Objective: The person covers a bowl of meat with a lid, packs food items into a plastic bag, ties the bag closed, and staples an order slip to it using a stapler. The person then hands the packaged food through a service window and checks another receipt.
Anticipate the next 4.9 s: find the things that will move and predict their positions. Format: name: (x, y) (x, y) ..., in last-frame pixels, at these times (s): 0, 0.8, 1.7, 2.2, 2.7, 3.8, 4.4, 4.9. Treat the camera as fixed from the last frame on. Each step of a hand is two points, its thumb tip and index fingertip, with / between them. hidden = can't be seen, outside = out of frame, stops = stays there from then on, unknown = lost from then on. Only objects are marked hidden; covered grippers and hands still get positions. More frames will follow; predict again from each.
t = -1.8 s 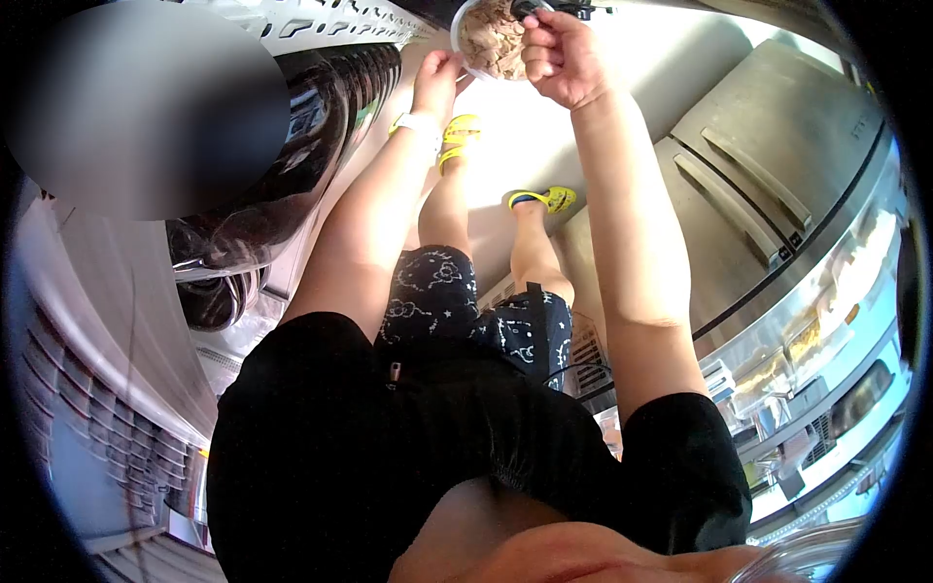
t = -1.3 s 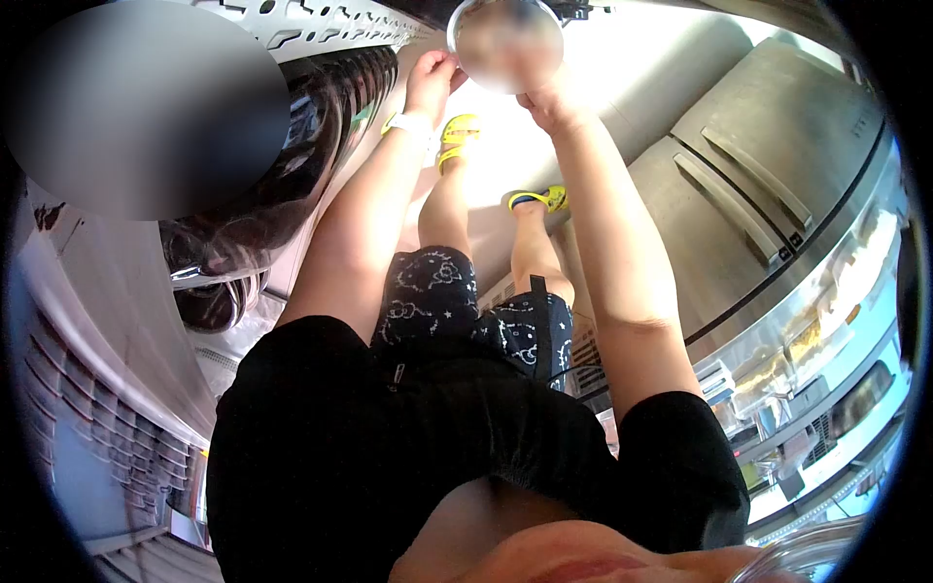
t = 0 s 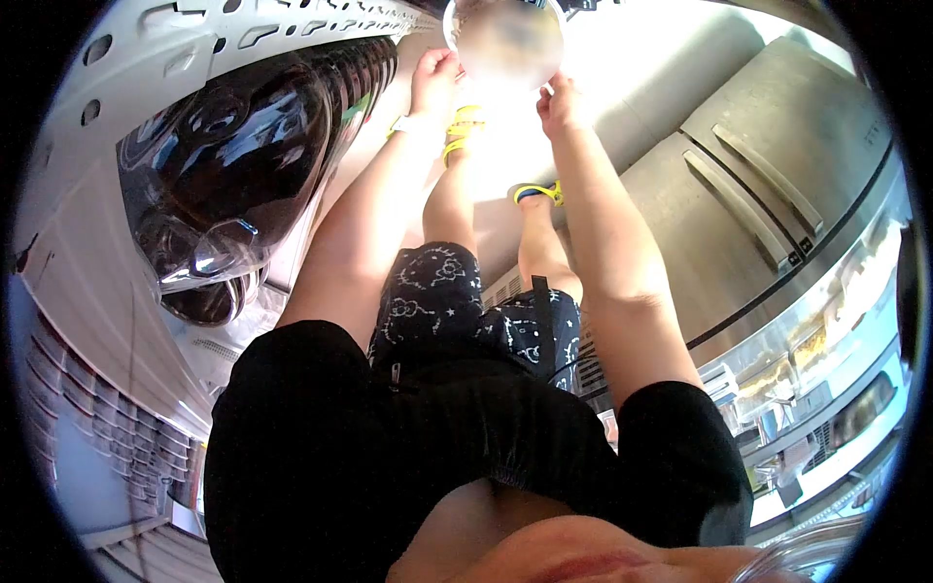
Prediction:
white bowl of sliced meat: (503, 32) (494, 26) (492, 27) (488, 26) (485, 27) (479, 28) (491, 27) (512, 65)
left hand: (458, 54)/(458, 53) (439, 46)/(442, 44) (443, 47)/(443, 45) (467, 70)/(468, 70) (450, 59)/(453, 59) (440, 66)/(437, 58) (434, 32)/(432, 27) (457, 73)/(458, 64)
right hand: (554, 68)/(551, 68) (528, 69)/(530, 68) (521, 91)/(517, 86) (535, 115)/(530, 110) (551, 100)/(546, 94) (519, 28)/(515, 37) (540, 38)/(541, 33) (555, 97)/(564, 93)

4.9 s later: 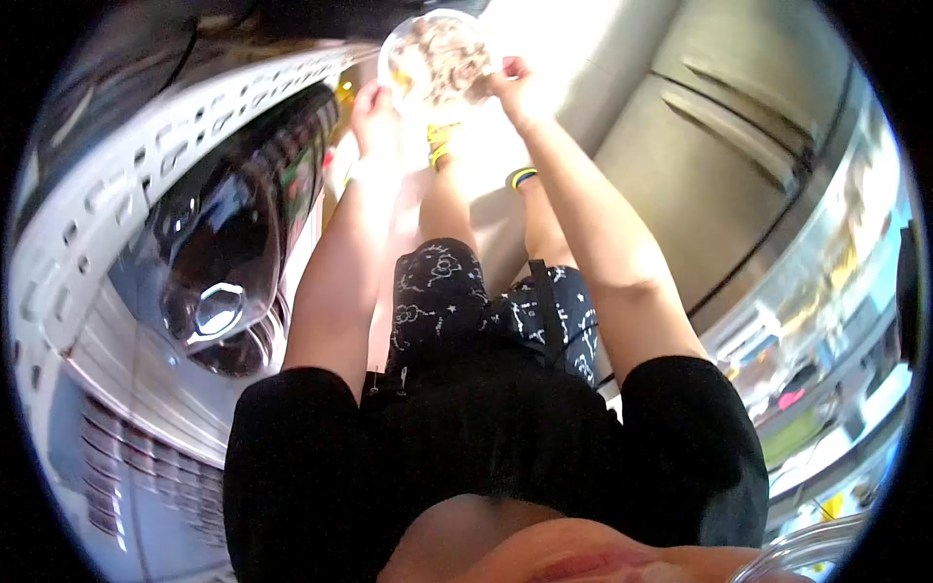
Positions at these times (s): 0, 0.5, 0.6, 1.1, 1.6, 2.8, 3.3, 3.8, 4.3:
white bowl of sliced meat: (437, 61) (679, 238) (721, 266) (774, 303) (792, 291) stops
clear round plastic lid: hidden (688, 384) (688, 384) (688, 384) (688, 387) (711, 392) (780, 328) (792, 288) (839, 222)
left hand: (388, 88)/(388, 78) (637, 225)/(641, 208) (704, 252)/(703, 234) (790, 284)/(789, 267) (806, 265)/(804, 257) (808, 524)/(814, 524) (811, 362)/(816, 345) (823, 308)/(828, 291) (865, 223)/(862, 209)
right hand: (490, 77)/(498, 70) (698, 288)/(700, 279) (722, 310)/(724, 300) (763, 324)/(758, 316) (718, 390)/(717, 388) (713, 439)/(711, 432) (769, 352)/(767, 341) (784, 324)/(777, 314) (796, 326)/(800, 320)

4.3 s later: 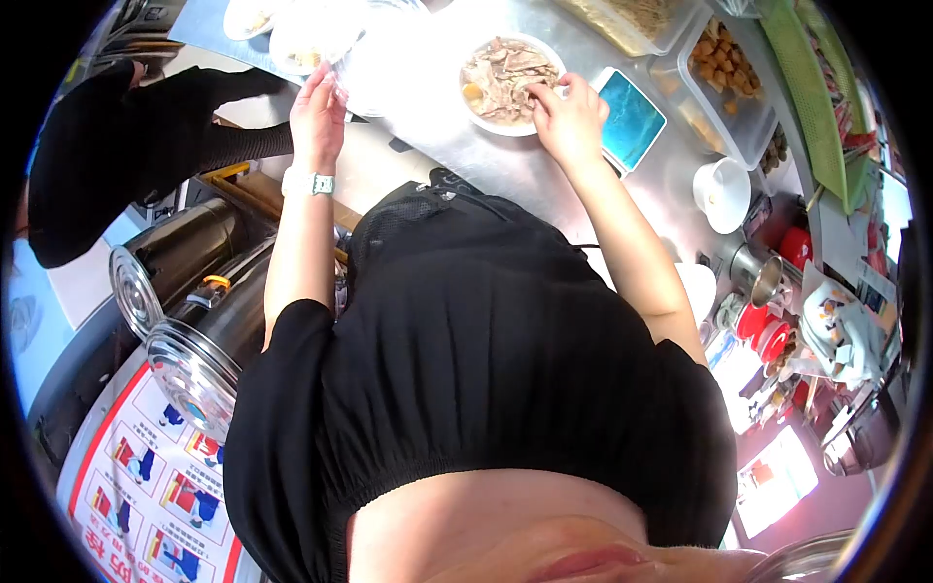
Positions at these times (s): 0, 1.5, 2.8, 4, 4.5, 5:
clear round plastic lid: (379, 61) (517, 87) (520, 86) (523, 87) (525, 82) (534, 91)
left hand: (329, 80)/(328, 65) (479, 112)/(468, 57) (507, 134)/(534, 63) (515, 136)/(515, 59) (511, 129)/(507, 56) (536, 98)/(546, 46)
right hand: (539, 105)/(535, 92) (555, 116)/(554, 115) (555, 101)/(568, 71) (558, 115)/(552, 118) (529, 128)/(527, 130) (555, 80)/(573, 61)

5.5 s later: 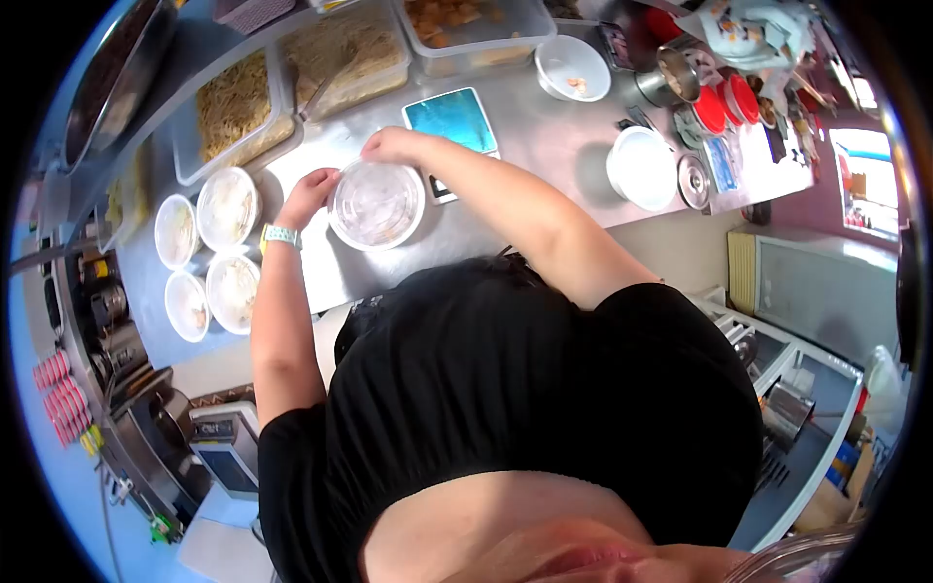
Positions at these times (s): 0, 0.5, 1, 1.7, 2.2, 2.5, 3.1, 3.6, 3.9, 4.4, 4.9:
white printed plastic bag: hidden hidden hidden hidden hidden hidden (770, 65) (707, 147) (705, 186) (688, 192) (648, 190)
left hand: (338, 177)/(345, 177) (334, 194)/(340, 200) (345, 243)/(347, 239) (376, 247)/(368, 237) (425, 218)/(406, 185) (475, 229)/(471, 212) (568, 216)/(563, 244) (698, 201)/(699, 165) (694, 181)/(677, 145) (662, 199)/(665, 195) (672, 196)/(653, 171)
right hand: (364, 158)/(364, 155) (362, 170)/(363, 168) (420, 197)/(421, 195) (412, 227)/(408, 223) (730, 115)/(713, 109) (779, 103)/(794, 99) (775, 70)/(776, 70) (715, 190)/(698, 183) (719, 192)/(700, 196) (714, 170)/(702, 166) (684, 194)/(675, 190)

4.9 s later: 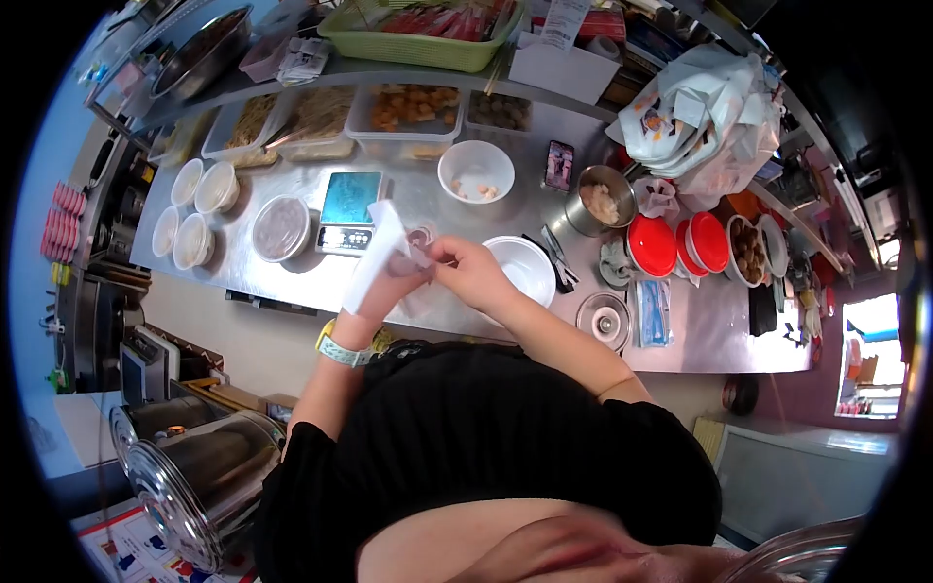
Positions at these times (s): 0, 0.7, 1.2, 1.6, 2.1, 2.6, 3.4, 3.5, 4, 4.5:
white bowl of sliced meat: (283, 229) (283, 229) (283, 229) (283, 229) (283, 229) (283, 229) (283, 229) (281, 227) (309, 226) (399, 266)
clear round plastic lid: (281, 227) (281, 227) (281, 227) (281, 227) (281, 227) (281, 227) (281, 227) (280, 225) (308, 224) (400, 264)
white printed plastic bag: (391, 255) (378, 251) (389, 254) (409, 261) (413, 271) (411, 272) (411, 285) stops
left hand: (427, 272)/(420, 245) (298, 233)/(315, 229) (356, 242)/(365, 230) (363, 243)/(376, 241) (369, 280)/(375, 263) (380, 292)/(394, 265) (245, 240)/(240, 233) (252, 240)/(252, 236) (266, 233)/(273, 230) (358, 267)/(360, 267)
right hand: (424, 267)/(427, 264) (465, 227)/(464, 220) (401, 253)/(398, 234) (407, 288)/(409, 233) (424, 284)/(405, 263) (396, 268)/(391, 256) (311, 227)/(316, 225) (302, 225)/(307, 226) (344, 225)/(348, 228) (435, 274)/(440, 277)

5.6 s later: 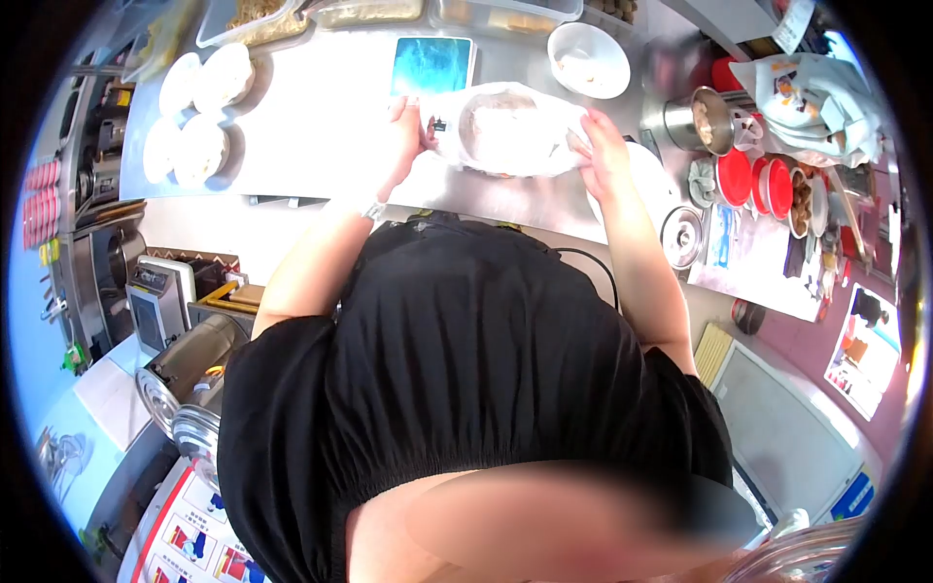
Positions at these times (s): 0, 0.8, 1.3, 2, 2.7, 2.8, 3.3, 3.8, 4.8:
white printed plastic bag: (507, 131) (509, 134) (509, 134) (509, 134) (509, 134) (509, 134) (509, 134) (518, 135) (529, 132)
rectangular box of rice: hidden hidden outside (418, 578) (700, 395) (687, 340) (530, 116) (500, 150) (535, 127)
left hand: (414, 103)/(425, 110) (384, 89)/(379, 105) (621, 282)/(589, 267) (643, 453)/(637, 444) (711, 347)/(728, 339) (698, 302)/(727, 286) (446, 115)/(423, 66) (449, 164)/(465, 151) (420, 129)/(410, 116)
right hand: (585, 115)/(579, 109) (678, 158)/(661, 158) (618, 485)/(637, 489) (430, 581)/outside (656, 418)/(699, 400) (633, 369)/(699, 331) (526, 125)/(565, 58) (493, 175)/(481, 125) (662, 126)/(661, 125)

